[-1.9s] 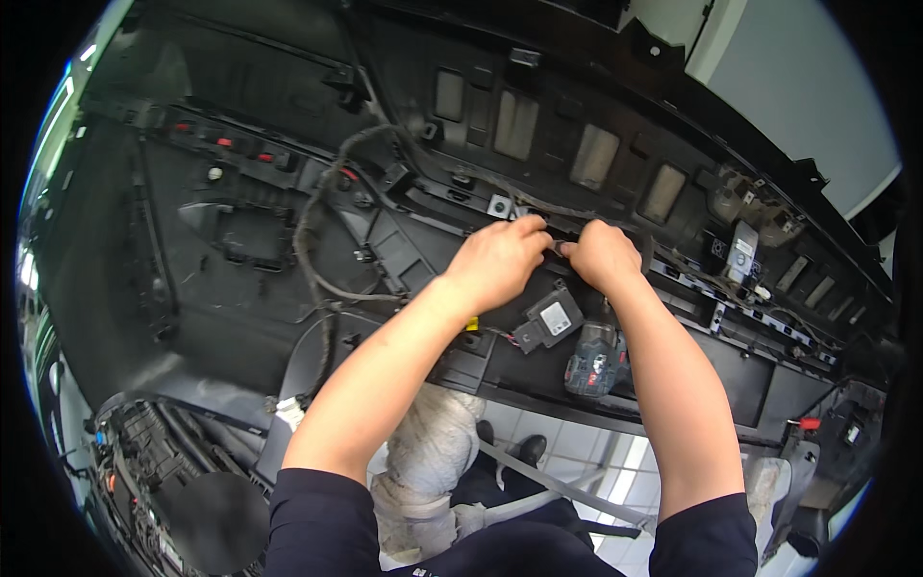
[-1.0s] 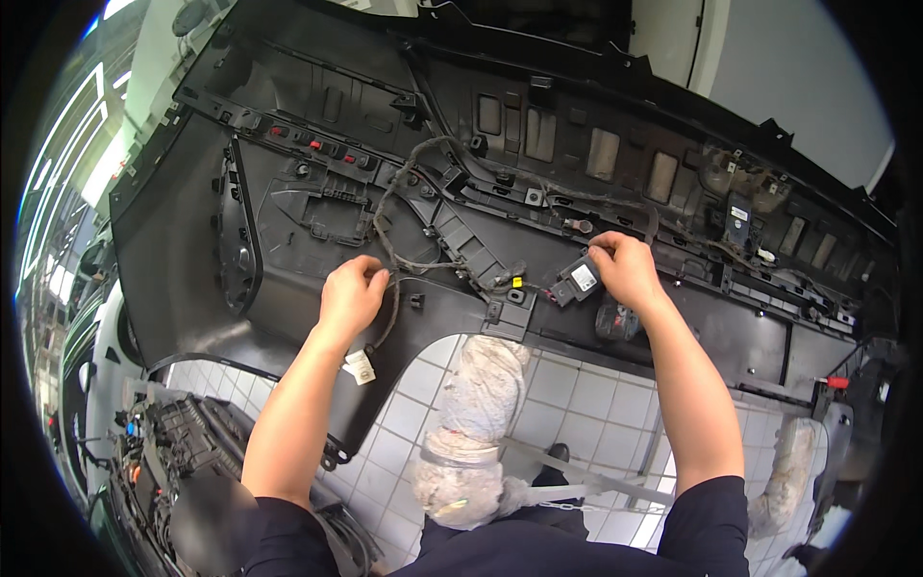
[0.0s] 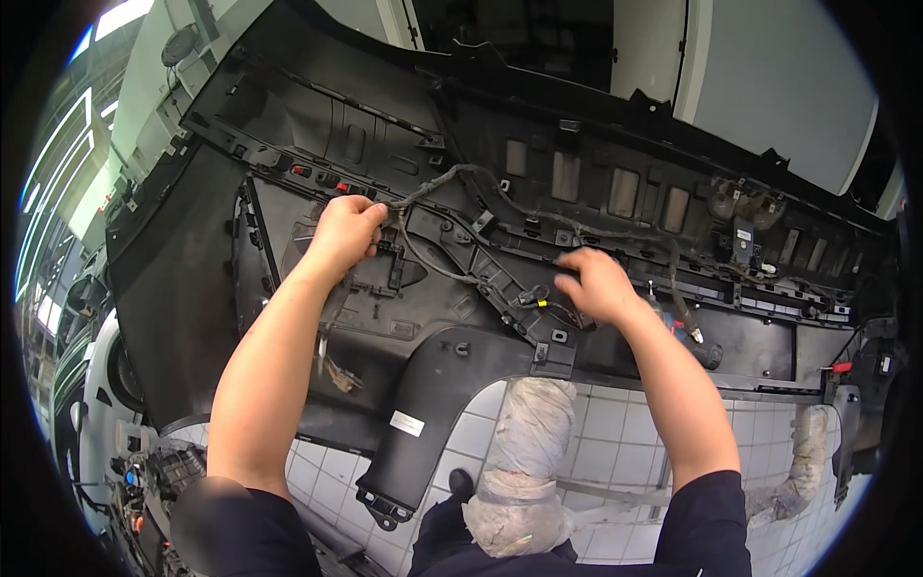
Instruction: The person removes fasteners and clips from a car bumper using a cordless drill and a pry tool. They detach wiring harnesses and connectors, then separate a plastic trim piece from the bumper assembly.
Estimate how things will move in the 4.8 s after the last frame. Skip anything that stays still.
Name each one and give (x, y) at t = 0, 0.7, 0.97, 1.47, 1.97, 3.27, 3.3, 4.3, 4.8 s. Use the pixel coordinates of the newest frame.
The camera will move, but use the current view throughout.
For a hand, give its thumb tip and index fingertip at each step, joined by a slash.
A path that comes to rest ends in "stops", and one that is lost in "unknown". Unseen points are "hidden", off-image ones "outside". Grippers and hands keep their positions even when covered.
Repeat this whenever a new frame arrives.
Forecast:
black wiring harness with connectors: (410, 201) (433, 206) (429, 206) (427, 174) (423, 194) (418, 197) (420, 196) (417, 203) (402, 185)
small black module with white label: (580, 310) hidden hidden hidden hidden hidden hidden (573, 319) (502, 297)
left hand: (383, 207)/(382, 222) (409, 223)/(414, 232) (406, 218)/(416, 225) (385, 159)/(395, 167) (396, 184)/(400, 191) (404, 211)/(389, 204) (402, 212)/(387, 205) (396, 284)/(390, 278) (325, 181)/(338, 179)
right hand: (557, 282)/(560, 264) (523, 177)/(542, 175) (521, 182)/(541, 180) (516, 179)/(526, 190) (516, 176)/(523, 188) (516, 186)/(535, 178) (521, 191)/(538, 178) (485, 283)/(495, 278) (413, 287)/(421, 276)

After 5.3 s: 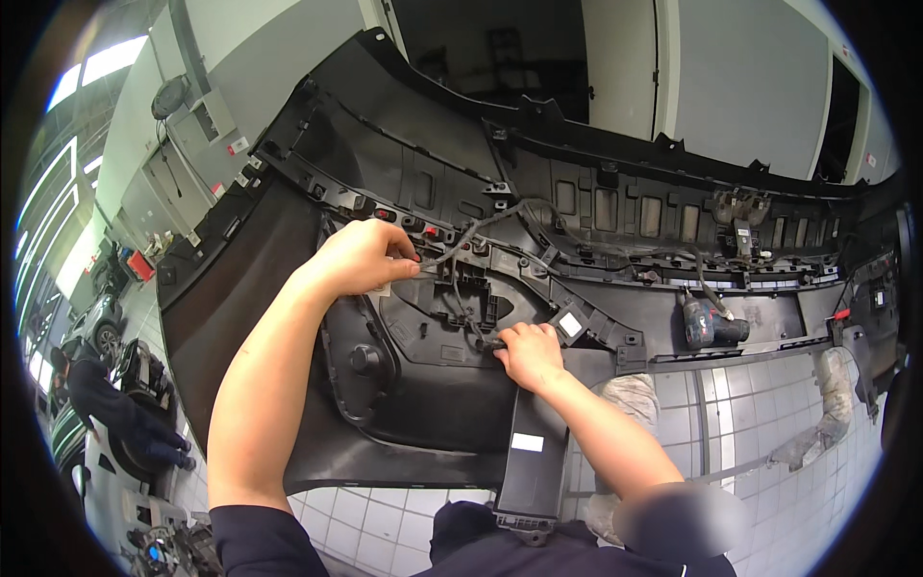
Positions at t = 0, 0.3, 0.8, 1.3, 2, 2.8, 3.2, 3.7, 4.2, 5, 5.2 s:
black wiring harness with connectors: (473, 231) (459, 182) (438, 213) (458, 210) (464, 208) (462, 205) (459, 202) stops
small black module with white label: (568, 325) (537, 345) (470, 387) (466, 373) (458, 361) (455, 361) (456, 358) (453, 359) (449, 353) (455, 352) (460, 356)
left hand: (408, 268)/(402, 257) (379, 195)/(380, 178) (352, 230)/(357, 223) (360, 237)/(366, 217) (362, 236)/(366, 226) (362, 236)/(365, 230) (367, 234)/(369, 227) stops
right hand: (497, 355)/(502, 338) (464, 311)/(473, 292) (423, 345)/(432, 309) (562, 221)/(573, 216) (558, 218)/(571, 212) (509, 203)/(512, 193) (506, 203)/(507, 193) (513, 203)/(513, 196) (510, 200)/(511, 192) (515, 200)/(509, 195) (521, 206)/(509, 197)

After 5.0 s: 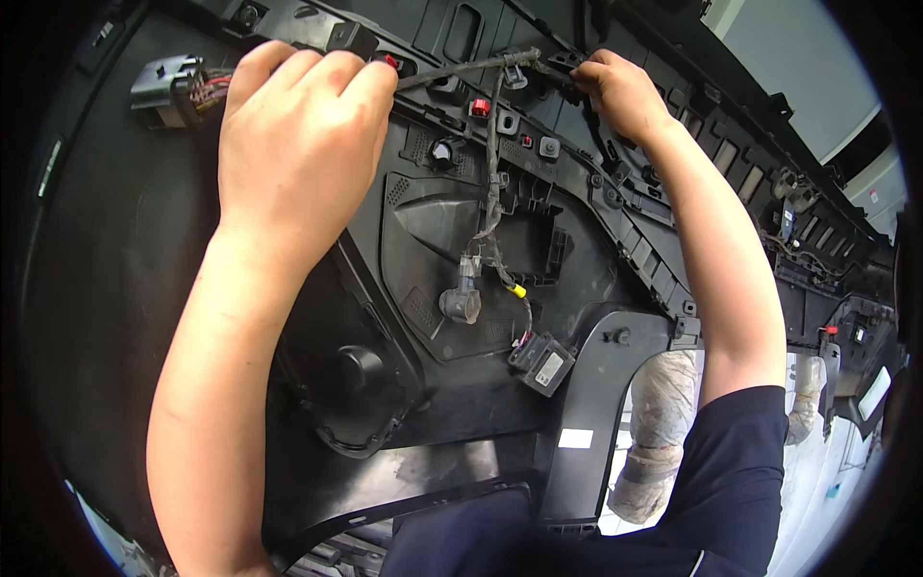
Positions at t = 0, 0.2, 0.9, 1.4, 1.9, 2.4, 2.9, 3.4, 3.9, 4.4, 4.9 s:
black wiring harness with connectors: (519, 59) (519, 60) (529, 53) (511, 49) (514, 47) (504, 54) (508, 52) (520, 60) (500, 15) (522, 28) (547, 51)
small black module with white label: (544, 364) (545, 364) (545, 355) (578, 260) (585, 262) (595, 262) (595, 261) (596, 281) (536, 258) (490, 235) (524, 259)
left hand: (371, 93)/(376, 87) (367, 99)/(372, 87) (374, 108)/(378, 91) (377, 107)/(381, 89) (377, 103)/(378, 96) (382, 97)/(379, 103) (381, 101)/(380, 104) (369, 103)/(376, 99) outside (389, 36)/(393, 24) (422, 100)/(447, 70)
right hand: (586, 84)/(577, 75) (593, 95)/(577, 76) (479, 153)/(494, 145) (491, 113)/(505, 120) (506, 109)/(507, 117) (512, 110)/(513, 104) (522, 119)/(522, 109) (505, 177)/(513, 152) (443, 75)/(445, 85) (425, 83)/(455, 90) (552, 268)/(564, 219)

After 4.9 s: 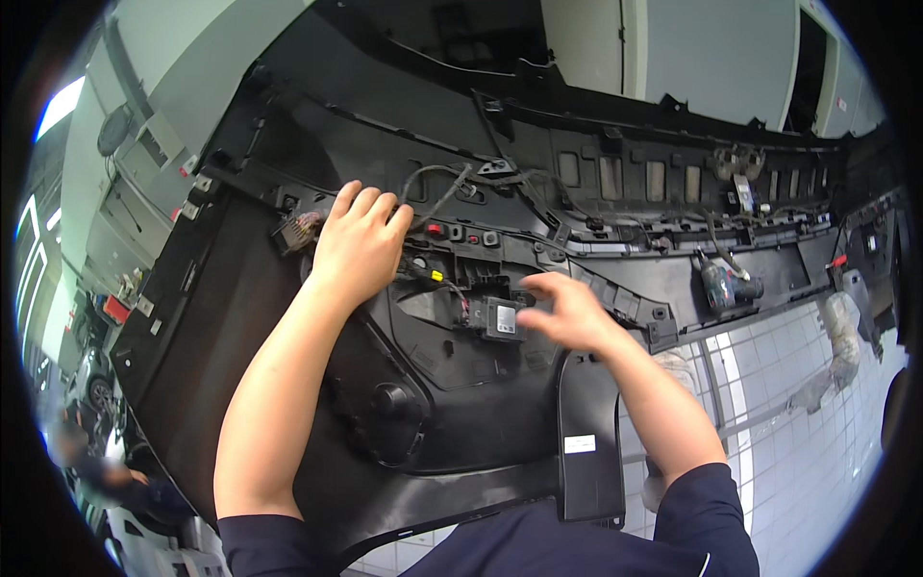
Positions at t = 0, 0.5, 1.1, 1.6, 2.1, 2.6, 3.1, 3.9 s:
black wiring harness with connectors: (459, 179) (482, 176) (478, 179) (475, 181) (510, 174) (515, 174) (474, 168) (527, 196)
small black module with white label: (499, 319) (505, 325) (502, 328) (501, 329) (488, 306) (469, 304) (587, 276) hidden
left hand: (397, 235)/(405, 213) (469, 322)/(488, 282) (457, 310)/(476, 291) (458, 314)/(474, 296) (453, 309)/(462, 292) (448, 311)/(457, 297) (443, 306)/(448, 286) (421, 302)/(426, 288)
right hand: (519, 319)/(522, 282) (513, 312)/(494, 315) (508, 311)/(492, 325) (505, 316)/(490, 316) (487, 321)/(482, 297) (476, 316)/(489, 313) (578, 278)/(574, 273) (549, 314)/(560, 268)

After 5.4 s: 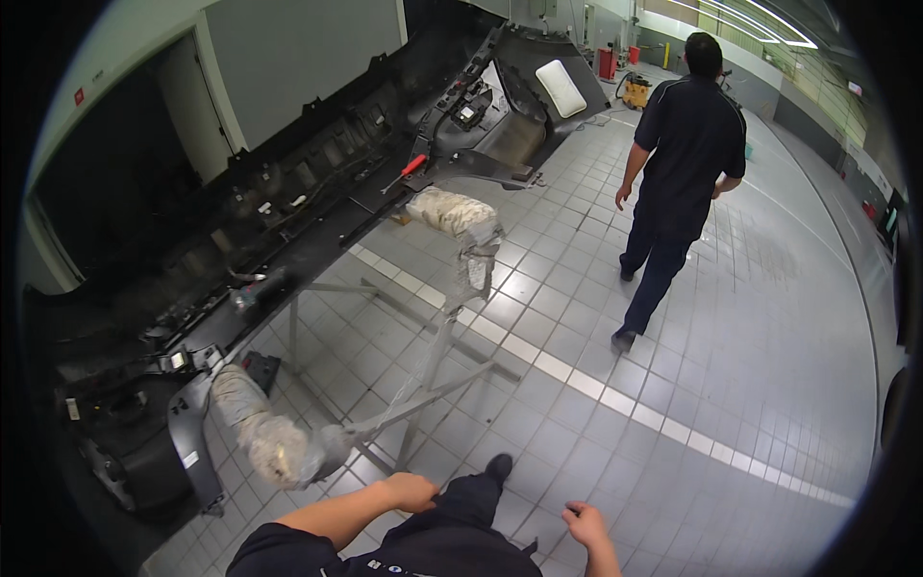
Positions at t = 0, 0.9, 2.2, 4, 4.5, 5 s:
cordless drill: (257, 296) (257, 296) (452, 194) hidden (722, 171) (725, 173)
red-handled pry tool: (408, 169) (408, 169) (408, 169) (689, 173) (673, 159) (661, 150)
left hand: (433, 507)/(433, 496) (459, 417)/(443, 416) (469, 215)/(457, 182) (691, 174)/(687, 175) (636, 187)/(632, 191) (664, 149)/(661, 150)
right hand: (562, 512)/(568, 505) (574, 337)/(574, 341) (449, 250)/(445, 205) (720, 261)/(719, 271) (716, 187)/(719, 189) (719, 178)/(720, 184)

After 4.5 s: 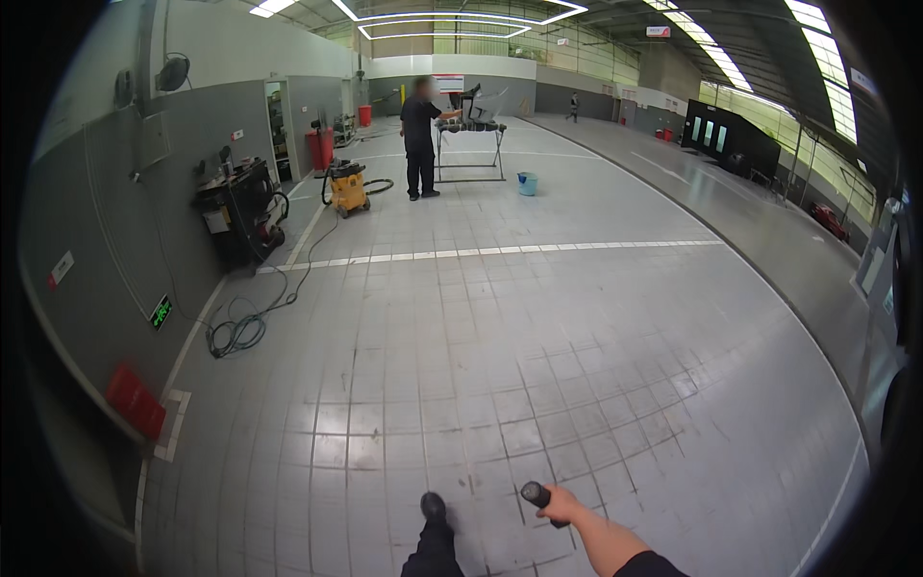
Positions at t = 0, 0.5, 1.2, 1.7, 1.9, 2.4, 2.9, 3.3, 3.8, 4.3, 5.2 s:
cordless drill: (544, 502) (544, 418) (513, 249) (509, 241) (505, 230) (483, 179) (470, 188) (449, 173) (426, 171) (417, 178) (433, 151)
red-handled pry tool: (392, 520) (371, 387) (401, 258) (416, 205) (419, 215) (413, 210) (401, 187) (393, 170) (384, 153) (390, 143) (429, 121)
left hand: outside (373, 403)/(368, 403) (405, 331)/(401, 339) (420, 217)/(415, 220) (419, 226)/(416, 229) (416, 219)/(413, 224) (401, 197)/(400, 200) (391, 190)/(390, 193) (385, 161)/(383, 162) (389, 150)/(389, 151) (429, 126)/(430, 126)
right hand: (535, 517)/(542, 500) (532, 438)/(536, 442) (507, 268)/(514, 269) (504, 248)/(507, 253) (499, 235)/(505, 241) (481, 189)/(486, 191) (468, 192)/(471, 196) (447, 178)/(450, 181) (422, 174)/(426, 179) (414, 177)/(416, 181) (430, 147)/(436, 151)

